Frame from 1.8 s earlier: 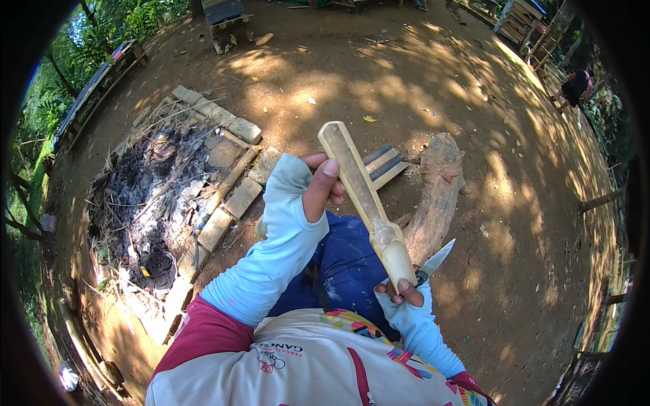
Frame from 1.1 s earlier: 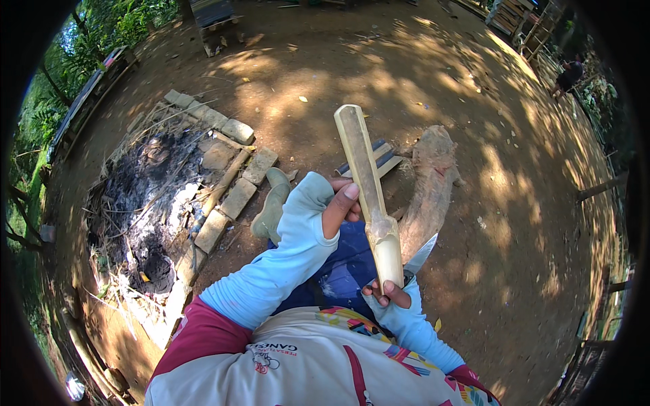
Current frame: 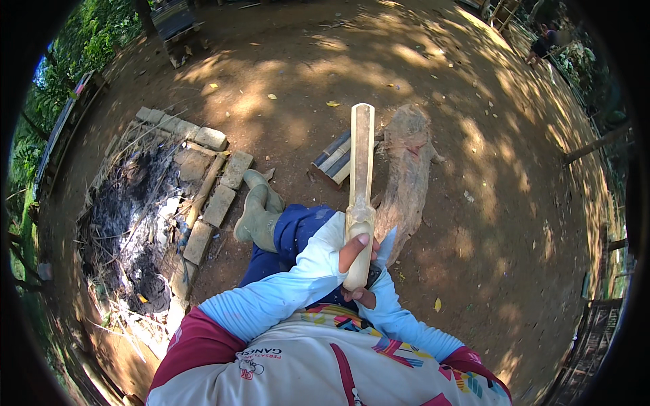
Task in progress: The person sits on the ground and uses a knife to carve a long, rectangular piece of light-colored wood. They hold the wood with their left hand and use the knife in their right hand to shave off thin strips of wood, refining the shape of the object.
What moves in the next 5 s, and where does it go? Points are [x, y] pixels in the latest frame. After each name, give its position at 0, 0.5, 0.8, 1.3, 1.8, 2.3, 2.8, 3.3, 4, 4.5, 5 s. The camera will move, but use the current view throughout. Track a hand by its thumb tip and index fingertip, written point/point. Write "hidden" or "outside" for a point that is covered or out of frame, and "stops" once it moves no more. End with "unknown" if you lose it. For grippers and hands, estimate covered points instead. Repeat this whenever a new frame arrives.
carved bamboo piece: [361, 198] [369, 215] [361, 229] [372, 231] [404, 205] [410, 194] [412, 191] [412, 192] [411, 195] [410, 195] [396, 222]
small knife: [380, 261] [400, 252] [408, 242] [404, 241] [427, 214] [418, 193] [414, 188] [419, 185] [418, 193] [419, 187] [401, 220]
left hand: [368, 236]/[365, 212] [368, 248]/[367, 243] [353, 248]/[364, 255] [361, 236]/[372, 252] [395, 204]/[401, 223] [404, 192]/[401, 211] [405, 191]/[403, 211] [406, 190]/[403, 211] [404, 192]/[403, 214] [402, 192]/[402, 214] [384, 226]/[387, 244]
right hand: [352, 286]/[355, 261] [409, 256]/[391, 245] [410, 249]/[400, 239] [401, 249]/[404, 236] [429, 226]/[430, 217] [423, 203]/[421, 196] [420, 198]/[419, 191] [422, 197]/[422, 190] [424, 202]/[423, 200] [423, 199]/[420, 198] [405, 234]/[407, 224]

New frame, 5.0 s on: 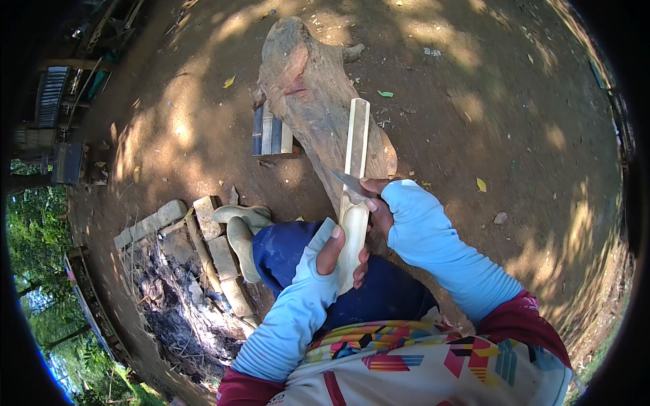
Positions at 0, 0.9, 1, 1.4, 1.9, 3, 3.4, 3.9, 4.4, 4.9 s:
small knife: [359, 187] [357, 183] [356, 177] [355, 178] [353, 170] [353, 167] [353, 177] [355, 153] [354, 152] [354, 140]
right hand: [377, 202]/[370, 185] [375, 193]/[368, 181] [375, 190]/[368, 178] [381, 192]/[371, 179] [372, 185]/[368, 175] [369, 183]/[366, 173] [369, 184]/[367, 172] [369, 170]/[367, 160] [369, 163]/[368, 152] [366, 155]/[367, 145]

